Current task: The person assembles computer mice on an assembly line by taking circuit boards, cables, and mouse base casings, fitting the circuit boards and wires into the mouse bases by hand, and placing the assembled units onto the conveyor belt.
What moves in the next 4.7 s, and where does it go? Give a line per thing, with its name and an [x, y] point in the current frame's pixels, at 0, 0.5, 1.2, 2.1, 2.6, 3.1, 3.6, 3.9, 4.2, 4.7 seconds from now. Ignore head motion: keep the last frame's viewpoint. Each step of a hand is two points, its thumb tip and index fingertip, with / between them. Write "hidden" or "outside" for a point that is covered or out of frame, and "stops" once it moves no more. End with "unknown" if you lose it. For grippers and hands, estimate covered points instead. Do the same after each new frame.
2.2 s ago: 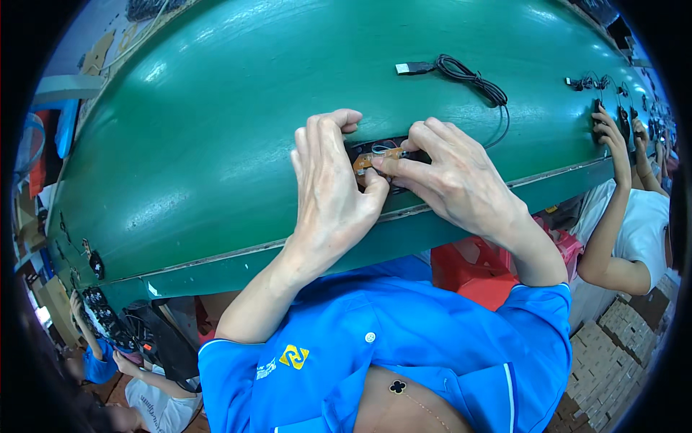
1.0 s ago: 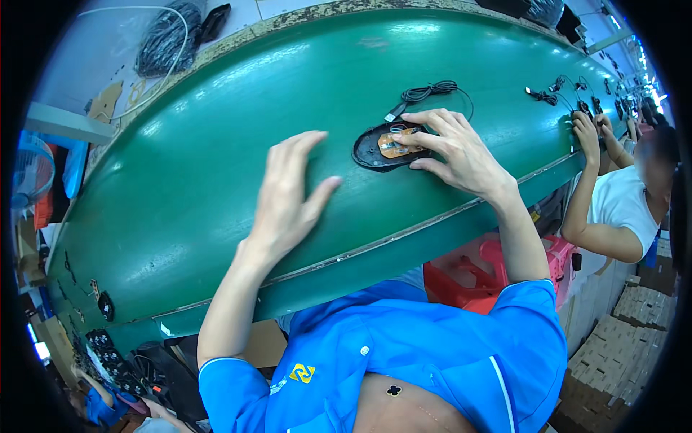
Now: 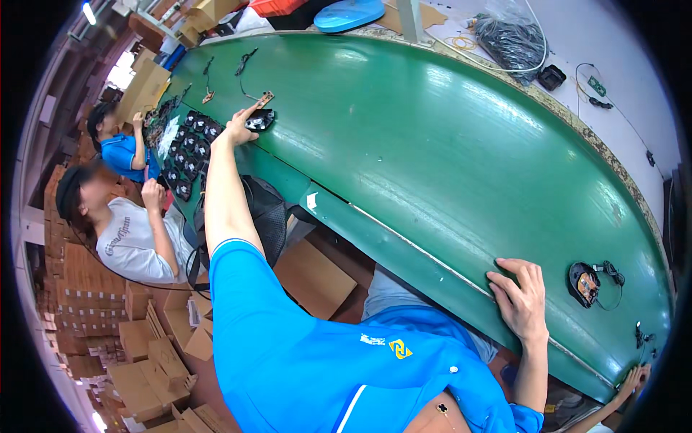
black mouse base casing: [261, 120] [355, 127] [491, 236] [518, 254] stops
orange circuit board with USB cable: [265, 100] [265, 100] [265, 100] [494, 124] [554, 242] [515, 277] [502, 253] [499, 260] [499, 261] [512, 252]
left hand: [254, 133]/[253, 105] [347, 146]/[349, 110] [419, 129]/[412, 80] [465, 126]/[480, 108] [520, 253]/[570, 227] [488, 290]/[531, 269] [495, 265]/[521, 248] [488, 274]/[515, 260] [489, 275]/[516, 263] [502, 267]/[526, 247]
right hand: [495, 288]/[494, 276] [492, 288]/[492, 277] [486, 244]/[488, 242] [529, 228]/[541, 206] [557, 250]/[559, 234] [538, 247]/[536, 239] [536, 268]/[536, 264] [533, 270]/[533, 268] [533, 270]/[535, 270] [535, 270]/[539, 271]

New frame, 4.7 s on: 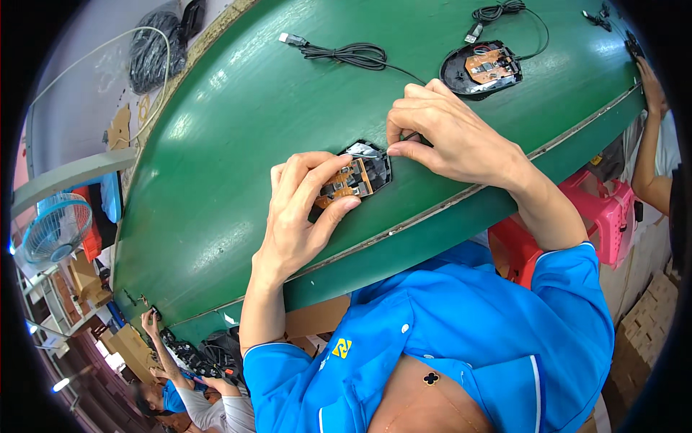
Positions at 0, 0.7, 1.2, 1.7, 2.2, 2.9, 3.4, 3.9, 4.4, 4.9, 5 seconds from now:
black mouse base casing: [359, 171] [359, 171] [362, 156] [362, 158] [362, 159] [360, 169] [358, 170] [366, 164] stops
orange circuit board with USB cable: [345, 182] [352, 182] [364, 159] [360, 157] [363, 158] [355, 169] [360, 168] [363, 164] [367, 160] [375, 159] [375, 159]
left hand: [358, 205]/[348, 160] [367, 204]/[361, 161] [377, 175]/[363, 141] [361, 171]/[353, 142] [352, 173]/[354, 149] [345, 186]/[339, 175] [351, 183]/[345, 176] [361, 177]/[347, 147] [358, 175]/[329, 131] [366, 192]/[357, 165] [376, 193]/[362, 166]
right hand: [397, 148]/[401, 143] [404, 137]/[397, 141] [412, 161]/[394, 144] [403, 157]/[378, 133] [399, 155]/[378, 139] [391, 174]/[365, 164] [396, 170]/[367, 163] [402, 166]/[372, 157] [405, 165]/[376, 157] [408, 174]/[378, 156] [409, 173]/[377, 153]

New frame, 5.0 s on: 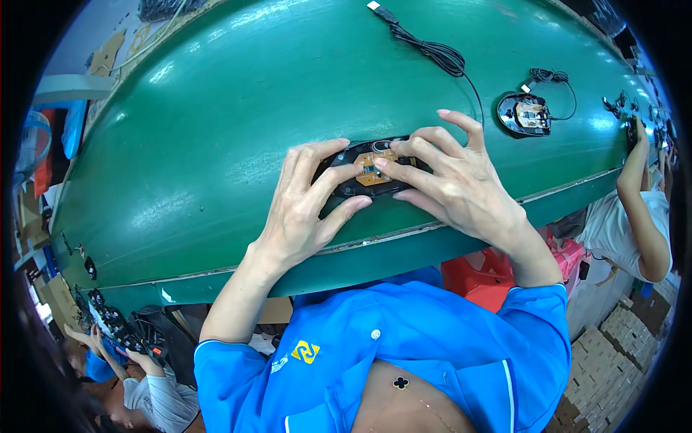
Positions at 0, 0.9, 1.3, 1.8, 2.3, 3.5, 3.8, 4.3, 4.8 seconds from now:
black mouse base casing: [369, 169] [378, 163] [385, 133] [395, 131] [381, 132] [413, 126] stops
orange circuit board with USB cable: [379, 168] [388, 164] [393, 131] [401, 126] [391, 131] [423, 123] stops
left hand: [363, 201]/[359, 169] [371, 192]/[378, 156] [383, 154]/[387, 118] [386, 139]/[387, 98] [325, 137]/[321, 98] [248, 186]/[258, 170] [225, 171]/[239, 176] [263, 135]/[262, 131] [109, 155]/[95, 152]
right hand: [402, 190]/[379, 162] [405, 184]/[390, 153] [410, 154]/[399, 121] [422, 147]/[409, 117] [402, 156]/[392, 127] [259, 254]/[264, 251] [257, 253]/[262, 248] [294, 251]/[281, 251] [303, 222]/[287, 224]

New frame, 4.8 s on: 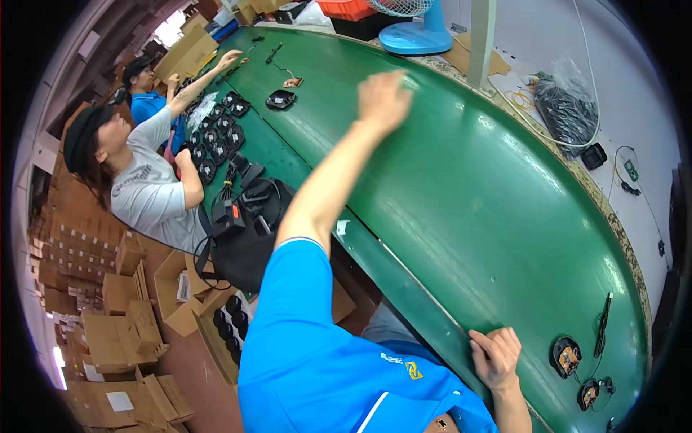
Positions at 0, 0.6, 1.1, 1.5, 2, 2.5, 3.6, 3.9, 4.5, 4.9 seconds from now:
black mouse base casing: [281, 100] [284, 99] [391, 126] [476, 230] [485, 297] [492, 301] [488, 311] stops
orange circuit board with USB cable: [293, 82] [297, 86] [409, 112] [497, 211] [499, 216] [501, 216] [533, 364] [570, 349] [548, 359] [513, 333]
left hand: [406, 94]/[402, 73] [298, 87]/[293, 89] [413, 115]/[404, 114] [499, 210]/[486, 194] [469, 291]/[485, 240] [464, 311]/[491, 281] [528, 363]/[536, 356] [559, 354]/[570, 344] [531, 369]/[563, 339] [511, 332]/[521, 328]
right hand: [474, 341]/[472, 334] [512, 319]/[512, 310] [491, 318]/[489, 312] [532, 284]/[532, 277] [511, 251]/[514, 232] [504, 231]/[507, 209] [570, 330]/[556, 288] [592, 317]/[578, 316] [553, 342]/[557, 341] [527, 341]/[530, 336]

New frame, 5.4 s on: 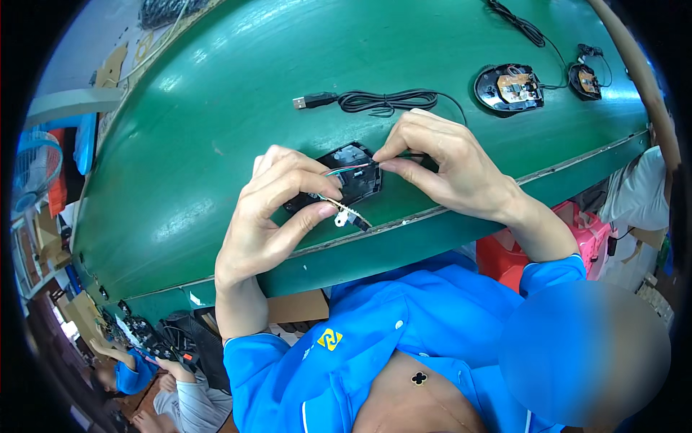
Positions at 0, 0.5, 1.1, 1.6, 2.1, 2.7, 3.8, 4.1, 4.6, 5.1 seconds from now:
black mouse base casing: [344, 176] [344, 176] [344, 176] [344, 176] [344, 176] [357, 166] [363, 163] [371, 161] [383, 159] [374, 163]
orange circuit board with USB cable: [345, 211] [351, 193] [352, 180] [355, 181] [364, 173] [361, 163] [375, 159] [378, 159] [382, 156] [385, 155]
left hand: [337, 212]/[335, 203] [344, 197]/[344, 188] [345, 181]/[347, 171] [350, 181]/[353, 171] [360, 171]/[361, 155] [361, 172]/[353, 143] [346, 177]/[350, 156] [353, 175]/[346, 134] [363, 167]/[345, 105] [357, 189]/[351, 130]
right hand: [390, 166]/[383, 162] [396, 160]/[391, 157] [401, 167]/[393, 162] [408, 167]/[395, 159] [404, 178]/[389, 155] [391, 174]/[374, 143] [406, 169]/[381, 154] [409, 168]/[379, 155] [413, 165]/[378, 159] [414, 181]/[384, 156]

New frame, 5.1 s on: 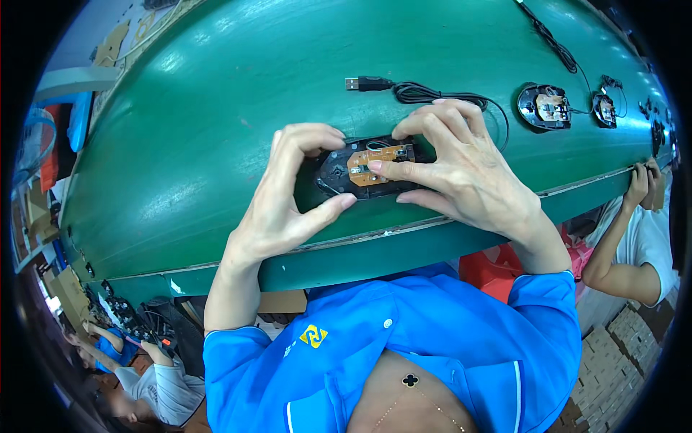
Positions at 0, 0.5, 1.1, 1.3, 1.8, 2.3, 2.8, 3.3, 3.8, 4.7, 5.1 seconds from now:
black mouse base casing: [368, 169] [379, 154] [390, 147] [391, 148] [399, 146] [403, 143] [410, 141] [419, 138] [424, 140] [434, 139] [423, 141]
orange circuit board with USB cable: [379, 165] [388, 150] [395, 144] [397, 147] [402, 146] [407, 144] [410, 139] [419, 137] [419, 136] [433, 134] [427, 132]
left hand: [347, 196]/[346, 134] [372, 187]/[377, 147] [382, 180]/[393, 139] [384, 179]/[396, 140] [392, 177]/[401, 136] [385, 160]/[393, 127] [396, 152]/[402, 127] [409, 148]/[408, 125] [413, 144]/[414, 123] [421, 141]/[424, 119] [407, 138]/[413, 120]
right hand: [408, 193]/[378, 165] [423, 155]/[399, 120] [447, 99]/[444, 62] [419, 155]/[404, 124] [421, 158]/[414, 129] [425, 155]/[421, 126] [428, 150]/[424, 119] [451, 129]/[449, 125] [445, 127]/[444, 121] [468, 117]/[460, 108] [477, 130]/[471, 118]

